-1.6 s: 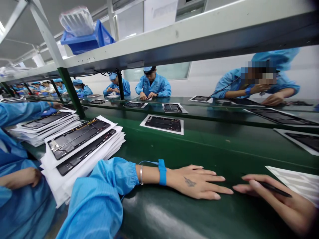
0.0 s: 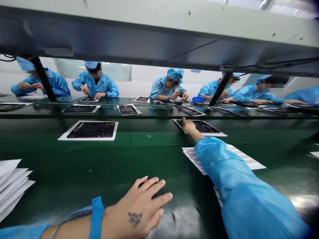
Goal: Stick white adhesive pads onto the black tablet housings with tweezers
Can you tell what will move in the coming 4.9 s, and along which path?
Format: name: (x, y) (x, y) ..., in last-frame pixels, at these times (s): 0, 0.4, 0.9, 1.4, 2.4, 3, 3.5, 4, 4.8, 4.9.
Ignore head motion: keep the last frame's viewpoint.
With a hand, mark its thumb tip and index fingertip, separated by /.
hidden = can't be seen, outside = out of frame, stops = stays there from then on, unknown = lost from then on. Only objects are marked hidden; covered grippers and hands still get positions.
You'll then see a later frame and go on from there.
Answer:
black tweezers: hidden hidden (176, 184) outside outside outside outside outside (175, 175) (177, 175)
black tablet housing on white paper: (199, 127) (190, 136) (161, 164) outside outside stops
white adhesive pad: hidden hidden hidden hidden hidden hidden hidden (264, 219) (162, 191) (162, 191)
left hand: (163, 212)/(173, 197) (161, 211)/(172, 196) (147, 178)/(152, 173) unknown

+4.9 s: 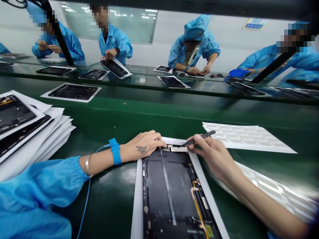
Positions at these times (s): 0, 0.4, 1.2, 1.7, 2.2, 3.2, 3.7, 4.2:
black tweezers: (197, 139) (196, 138) (196, 138) (195, 138) (201, 138) (193, 147) (208, 142) (208, 142)
left hand: (157, 144)/(165, 147) (158, 144)/(165, 147) (158, 144)/(165, 147) (157, 144)/(165, 147) (157, 144)/(169, 148) (158, 144)/(167, 148) (158, 146)/(172, 149) (158, 146)/(172, 149)
right hand: (193, 134)/(191, 145) (193, 134)/(189, 142) (192, 133)/(189, 143) (191, 134)/(189, 144) (192, 134)/(188, 142) (187, 146)/(181, 149) (203, 137)/(196, 143) (203, 138)/(197, 144)

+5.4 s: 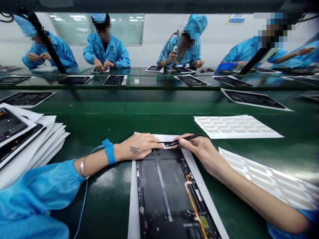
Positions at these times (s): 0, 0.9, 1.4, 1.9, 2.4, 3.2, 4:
black tweezers: (183, 139) (199, 133) (217, 127) (180, 147) (184, 148) (181, 142) hidden
black tablet housing on white paper: (168, 188) (168, 188) (168, 188) (168, 188) (168, 188) (168, 188) (167, 161)
white adhesive pad: (170, 145) (169, 146) (169, 146) (169, 146) (169, 146) (169, 146) (156, 115)
left hand: (152, 147)/(163, 148) (153, 146)/(162, 147) (176, 144)/(171, 142) (158, 143)/(164, 138) (160, 144)/(165, 138) (161, 144)/(165, 137) (143, 112)/(139, 117)
right hand: (178, 139)/(175, 146) (192, 132)/(189, 138) (205, 123)/(197, 127) (177, 147)/(166, 147) (179, 148)/(169, 148) (174, 144)/(168, 146) (211, 118)/(204, 123)

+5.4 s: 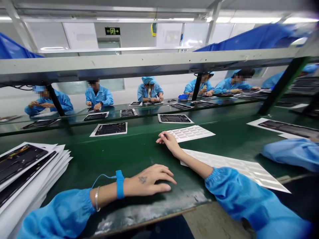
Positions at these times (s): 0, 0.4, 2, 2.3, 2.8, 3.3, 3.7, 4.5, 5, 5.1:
black tweezers: hidden hidden hidden hidden (245, 148) (251, 158) (167, 120) (158, 127) (151, 132) (164, 128)
black tablet housing on white paper: (175, 118) (175, 118) (175, 118) (175, 118) (175, 118) (175, 118) (175, 118) (154, 123) (147, 134) (151, 135)
right hand: (159, 134)/(160, 138) (159, 135)/(160, 138) (158, 136)/(159, 140) (158, 136)/(159, 140) (228, 141)/(228, 147) (235, 151)/(233, 156) (162, 125)/(161, 122) (135, 125)/(136, 122) (150, 137)/(147, 135) (158, 132)/(157, 130)

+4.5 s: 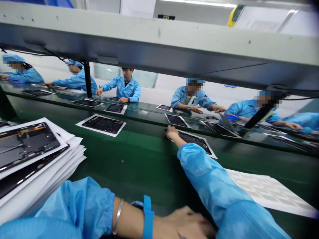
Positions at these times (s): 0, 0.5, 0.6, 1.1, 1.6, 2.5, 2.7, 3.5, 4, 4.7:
black tweezers: (216, 159) (203, 164) (246, 176) hidden outside outside outside outside (211, 190) (211, 189)
black tablet housing on white paper: (193, 141) (189, 160) (196, 164) outside outside stops
white adhesive pad: hidden hidden hidden hidden hidden hidden hidden outside (191, 198) (191, 200)
left hand: outside (175, 160)/(178, 163) (180, 165)/(184, 169) outside outside outside outside (176, 184)/(172, 184) (168, 190)/(173, 196) (170, 191)/(174, 196)
right hand: (163, 132)/(166, 130) (198, 170)/(194, 165) (226, 177)/(223, 170) unknown

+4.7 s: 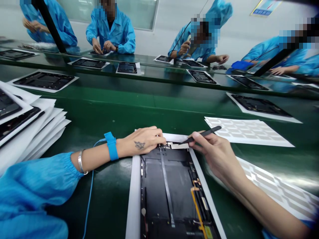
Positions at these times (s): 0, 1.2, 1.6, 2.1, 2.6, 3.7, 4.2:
black tweezers: (200, 135) (200, 136) (200, 135) (203, 136) (190, 142) (210, 139) (212, 154)
left hand: (159, 142)/(163, 146) (160, 141)/(162, 146) (158, 141)/(168, 146) (160, 143)/(169, 145) (158, 142)/(167, 145) (157, 142)/(172, 146) (155, 141)/(171, 147)
right hand: (192, 133)/(191, 139) (191, 133)/(191, 139) (191, 133)/(190, 139) (190, 134)/(188, 141) (181, 142)/(177, 145) (199, 136)/(197, 144) (199, 150)/(195, 149)

